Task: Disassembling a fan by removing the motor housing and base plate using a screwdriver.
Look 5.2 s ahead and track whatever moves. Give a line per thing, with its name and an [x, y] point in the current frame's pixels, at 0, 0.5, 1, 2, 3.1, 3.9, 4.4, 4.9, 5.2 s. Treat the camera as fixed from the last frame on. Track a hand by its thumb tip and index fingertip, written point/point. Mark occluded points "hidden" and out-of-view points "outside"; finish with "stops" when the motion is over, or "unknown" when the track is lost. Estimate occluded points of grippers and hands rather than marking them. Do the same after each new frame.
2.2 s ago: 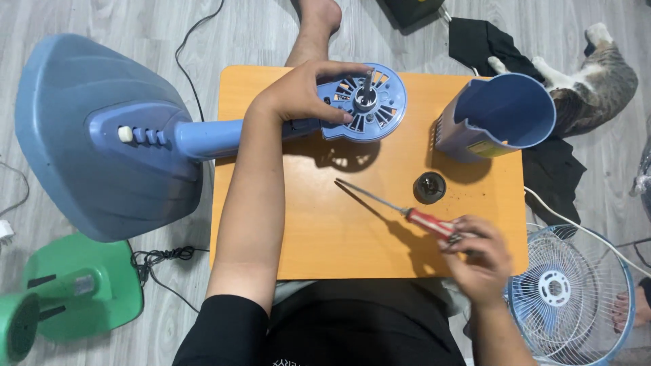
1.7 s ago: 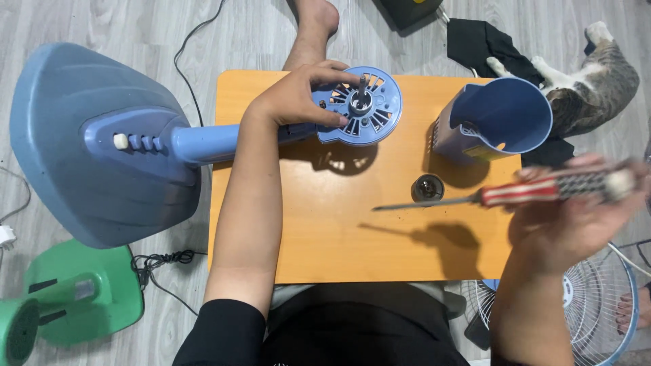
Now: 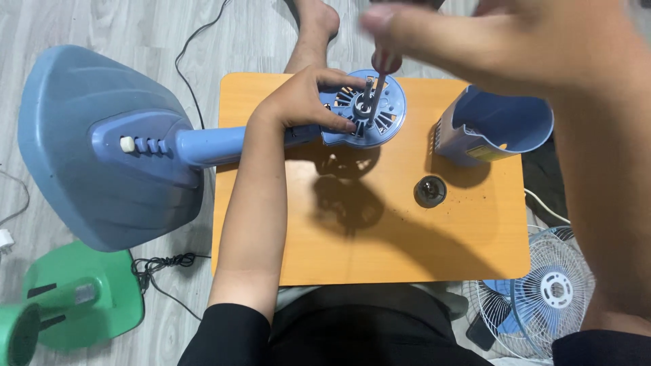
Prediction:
red-handled screwdriver: [387, 59] [393, 59] [399, 59] [416, 60] [433, 95] [504, 173] [524, 226] [526, 206] [484, 161]
small metal screw: hidden hidden hidden hidden hidden [378, 117] [428, 179] [415, 154] [370, 113]
left hand: [347, 132]/[363, 89] [347, 133]/[362, 84] [347, 135]/[361, 85] [346, 131]/[361, 86] [344, 133]/[359, 88] [342, 134]/[358, 88] [341, 130]/[355, 86] [340, 124]/[338, 90] [337, 135]/[344, 110]

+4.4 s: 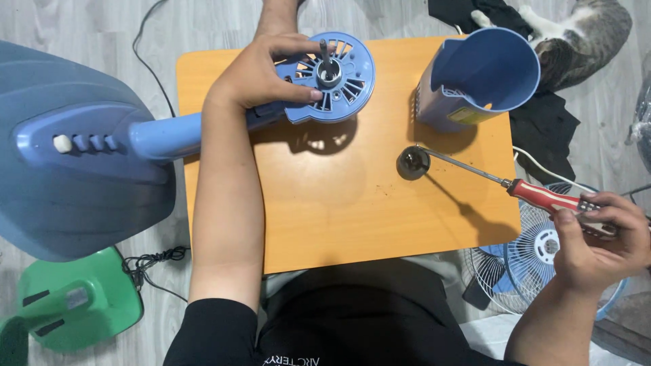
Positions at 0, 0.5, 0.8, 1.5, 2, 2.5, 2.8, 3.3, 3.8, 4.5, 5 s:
red-handled screwdriver: [519, 189] [520, 168] [474, 123] [446, 115] [431, 115] [394, 202] [364, 189] [360, 168] stops
round blue vented motor cover plate: [331, 77] [332, 80] [336, 80] [336, 78] [337, 78] [335, 75] [334, 76] [343, 66] [344, 63] [332, 75] [333, 78]
small metal screw: [417, 147] [400, 122] [346, 80] [336, 71] [313, 71] [316, 73] [314, 77] [305, 81] hidden hidden hidden
left hand: [316, 102]/[325, 51] [313, 96]/[306, 56] [310, 109]/[315, 80] [318, 85]/[325, 72] [317, 90]/[324, 71] [316, 84]/[322, 74] [316, 89]/[320, 77] [309, 103]/[318, 88] [307, 110]/[313, 95] [307, 111]/[321, 17] [316, 100]/[322, 45]
right hand: [564, 208]/[597, 216] [583, 191]/[611, 194] [534, 140]/[558, 137] [500, 132]/[518, 131] [485, 131]/[503, 128] [427, 226]/[442, 227] [386, 212]/[395, 207] [335, 99]/[312, 75] [323, 107]/[319, 89] [428, 150]/[431, 141] [388, 146]/[406, 107]

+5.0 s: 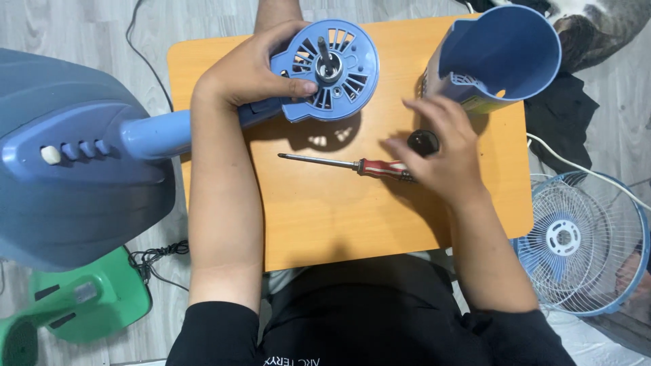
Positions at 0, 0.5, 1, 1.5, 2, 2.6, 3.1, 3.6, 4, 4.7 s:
blue fan body with base and motor: [120, 140] [117, 142] [124, 139] [118, 119] [119, 117] [128, 122] [129, 122] [134, 126] [137, 131] [138, 130]
round blue vented motor cover plate: [329, 71] [330, 67] [329, 75] [474, 155] [493, 181] [481, 171] [477, 169] stops
left hand: [312, 96]/[316, 35] [264, 22]/[315, 19] [273, 26]/[304, 41] [313, 101]/[328, 64] [311, 94]/[325, 66] [315, 91]/[327, 46] [314, 94]/[326, 43] [312, 101]/[324, 37] [314, 110]/[327, 34] [329, 112]/[326, 31]
right hand: [389, 142]/[407, 101] [330, 123]/[345, 26] [332, 138]/[359, 38] [455, 229]/[514, 114] [466, 214]/[519, 173] [450, 199]/[504, 161] [448, 197]/[498, 158] stops

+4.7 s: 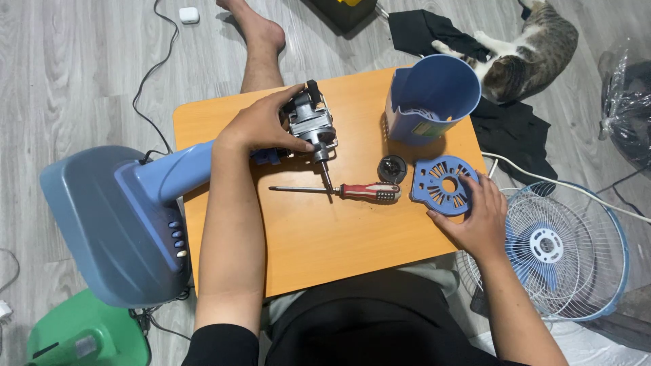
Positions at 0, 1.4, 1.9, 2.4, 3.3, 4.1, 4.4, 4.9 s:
blue fan body with base and motor: [145, 182] [143, 188] [142, 192] [142, 198] [135, 202] [140, 202] [141, 208] [146, 200]
red-handled screwdriver: [342, 191] [342, 191] [342, 191] [342, 191] [347, 196] [398, 212] [388, 229] [389, 227]
left hand: [309, 150]/[301, 88] [316, 155]/[296, 104] [314, 160]/[291, 102] [314, 163]/[298, 118] [308, 157]/[302, 135] [287, 211]/[261, 147] [275, 195]/[259, 149] [279, 194]/[267, 149]
right hand: [428, 215]/[460, 175] [429, 215]/[459, 173] [428, 215]/[458, 174] [428, 215]/[458, 174] [369, 216]/[368, 185] [436, 232]/[436, 213] [426, 243]/[430, 223] [420, 242]/[426, 219]

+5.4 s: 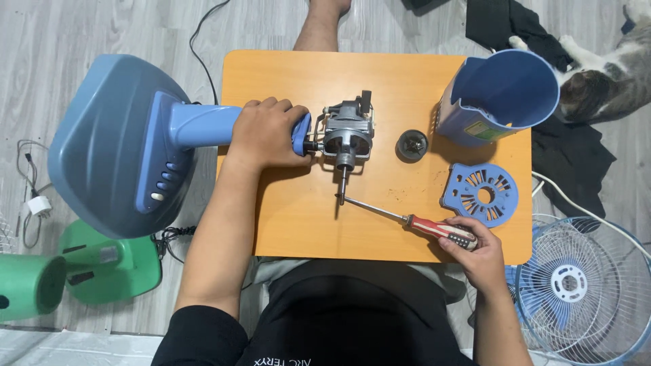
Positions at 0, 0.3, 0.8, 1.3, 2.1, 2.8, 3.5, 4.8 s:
blue fan body with base and motor: [177, 126] [160, 130] [75, 67] [175, 80] [253, 102] [250, 116] [253, 90] [216, 70]
red-handled screwdriver: [411, 221] [410, 221] [410, 224] [408, 226] [411, 227] [548, 213] [505, 214] [527, 210]
left hand: [305, 157]/[302, 114] [291, 145]/[283, 101] [79, 33]/outside [49, 60]/outside [241, 67]/[212, 10] [273, 101]/[246, 34] [282, 108]/[256, 30] [111, 49]/outside
right hand: [434, 243]/[447, 222] [434, 244]/[447, 223] [441, 243]/[448, 221] [439, 243]/[445, 223] [445, 245]/[451, 225] [619, 255]/[649, 228] [592, 252]/[640, 233] [639, 239]/outside

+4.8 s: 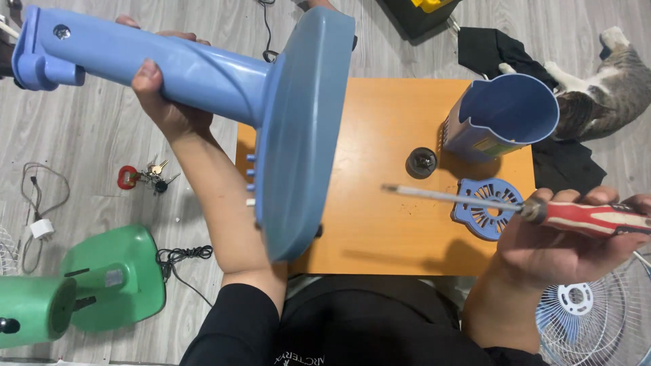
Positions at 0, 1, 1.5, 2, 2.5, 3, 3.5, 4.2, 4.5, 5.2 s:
blue fan body with base and motor: [239, 89] [274, 85] [277, 91] [277, 132] [303, 147] [290, 147] [294, 144] [348, 155] [345, 141] [331, 177]
red-handled screwdriver: [534, 210] [366, 226] [355, 226] [346, 245] [402, 223] [377, 222] [376, 219] [398, 223] [393, 223] [538, 106]
left hand: [149, 70]/[122, 20] [200, 65]/[190, 26] [203, 66]/[196, 25] [207, 122]/[214, 95] [223, 118]/[233, 103] [207, 152]/[219, 138] [201, 163]/[212, 146] [347, 133]/[372, 72] [350, 118]/[379, 73] [346, 145]/[374, 100]
right hand: [634, 239]/[644, 198] [317, 259]/[342, 187] [306, 277]/[326, 190] [296, 281]/[302, 220] [307, 262]/[309, 219] [274, 246]/[286, 214] [283, 236]/[281, 212] [300, 287]/[293, 227] [366, 252]/[375, 192] [628, 136]/[609, 109]

